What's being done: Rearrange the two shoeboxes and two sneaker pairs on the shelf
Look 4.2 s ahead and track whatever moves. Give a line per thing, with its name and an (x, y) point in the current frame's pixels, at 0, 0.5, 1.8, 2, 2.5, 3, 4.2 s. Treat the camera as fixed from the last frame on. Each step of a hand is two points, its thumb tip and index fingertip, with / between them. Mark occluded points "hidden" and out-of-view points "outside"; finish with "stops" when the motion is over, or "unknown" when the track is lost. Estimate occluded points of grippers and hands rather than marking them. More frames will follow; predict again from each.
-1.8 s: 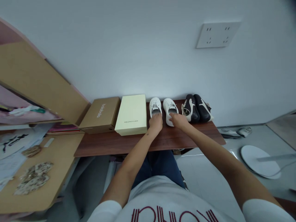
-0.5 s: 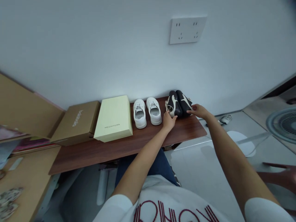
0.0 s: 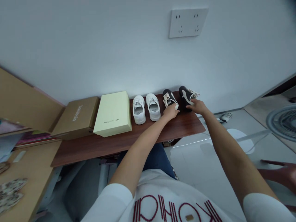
brown shoebox: (77, 118) (77, 118) (77, 118) (77, 118) (77, 118) (65, 118) (76, 122)
left hand: (178, 112)/(176, 108) (175, 114)/(175, 110) (107, 131)/(106, 125) (93, 149)/(94, 145) (59, 145)/(65, 141) (51, 126)/(33, 128) (119, 134)/(97, 124)
right hand: (186, 108)/(188, 104) (183, 111)/(184, 107) (135, 117)/(135, 114) (125, 132)/(124, 130) (92, 150)/(94, 142) (85, 128)/(94, 124) (124, 125)/(118, 127)

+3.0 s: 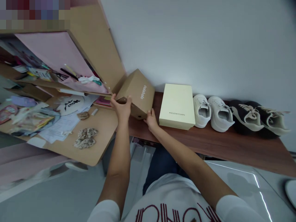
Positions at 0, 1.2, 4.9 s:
brown shoebox: (136, 94) (140, 101) (140, 101)
left hand: (131, 98)/(118, 95) (190, 130)/(179, 112) unknown
right hand: (149, 109)/(151, 108) (195, 123)/(181, 121) unknown

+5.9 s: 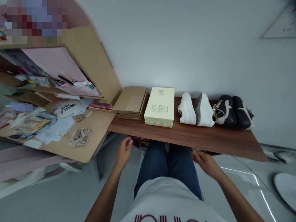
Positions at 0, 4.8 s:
brown shoebox: (130, 102) (134, 98)
left hand: (134, 140)/(133, 137) (123, 107)/(126, 109)
right hand: (190, 151)/(190, 156) (140, 102)/(139, 100)

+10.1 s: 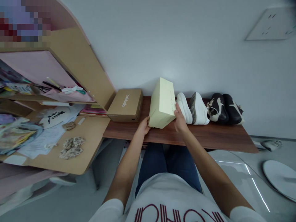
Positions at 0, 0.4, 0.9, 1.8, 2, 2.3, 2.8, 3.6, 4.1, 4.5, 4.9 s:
pale yellow shoebox: (162, 103) (159, 102) (156, 106) stops
white sneaker: (184, 109) (184, 109) (184, 109) (184, 109) (184, 109) (184, 109) (182, 108) (184, 107) (181, 106) (180, 104) (179, 104)
white sneaker: (199, 109) (199, 109) (199, 109) (199, 109) (199, 109) (199, 109) (199, 109) (199, 107) (198, 107) (196, 106) (193, 106)
left hand: (149, 117)/(151, 118) (142, 113)/(145, 112) (141, 113)/(141, 110) (142, 114)/(141, 112) (141, 117)/(139, 114) (160, 122)/(152, 115) (184, 121)/(175, 115) (186, 118)/(183, 115) (188, 119)/(188, 118) (187, 116)/(186, 117) (185, 117)/(186, 117)
right hand: (175, 110)/(176, 103) (175, 114)/(174, 107) (171, 115)/(165, 115) (169, 117)/(164, 115) (174, 117)/(171, 114) (195, 115)/(187, 113) (205, 117)/(205, 115) (200, 117)/(199, 116) (196, 119)/(199, 116) (193, 118)/(194, 116) (191, 118)/(192, 115)

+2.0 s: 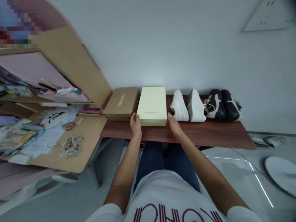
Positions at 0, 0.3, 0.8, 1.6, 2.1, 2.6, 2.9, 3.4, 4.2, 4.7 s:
white sneaker: (179, 107) (179, 107) (179, 106) (181, 104) (179, 103) (177, 102) (176, 101) (175, 100) (175, 105) (175, 105)
white sneaker: (196, 107) (196, 107) (196, 106) (196, 105) (195, 104) (192, 104) (190, 103) stops
left hand: (137, 115)/(135, 113) (154, 120)/(147, 113) (181, 119)/(172, 113) (183, 115)/(180, 113) (185, 117)/(184, 115) (184, 114)/(182, 114) (181, 114)/(183, 114) (183, 112)/(181, 107) (218, 117)/(212, 112) (219, 116)/(216, 113)
right hand: (169, 114)/(167, 112) (190, 112)/(183, 110) (202, 114)/(203, 112) (196, 114)/(196, 113) (193, 116)/(196, 113) (190, 116)/(191, 113) (188, 115)/(189, 113) (190, 111)/(190, 108) (232, 116)/(235, 114) (232, 114)/(235, 111)

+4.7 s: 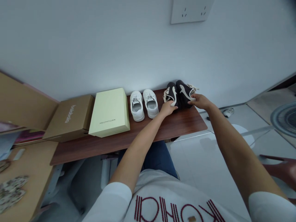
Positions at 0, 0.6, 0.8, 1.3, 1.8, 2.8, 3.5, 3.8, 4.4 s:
black sneaker with white stripe: (171, 95) (167, 97) (167, 95) (167, 96) (166, 99) stops
black sneaker with white stripe: (185, 92) (181, 92) (179, 93) (179, 94) (171, 98) stops
left hand: (177, 108)/(175, 106) (174, 107)/(174, 105) (174, 106)/(175, 104) (175, 106)/(176, 103) (151, 106)/(150, 98) (99, 128)/(90, 127) (123, 129)/(117, 116) (125, 132)/(131, 125) (145, 110)/(144, 109)
right hand: (187, 104)/(189, 101) (183, 106)/(182, 102) (181, 106)/(181, 102) (182, 103)/(180, 101) (166, 100)/(164, 96) (124, 125)/(126, 121) (140, 128)/(141, 126) (151, 119)/(151, 112) (155, 110)/(158, 109)

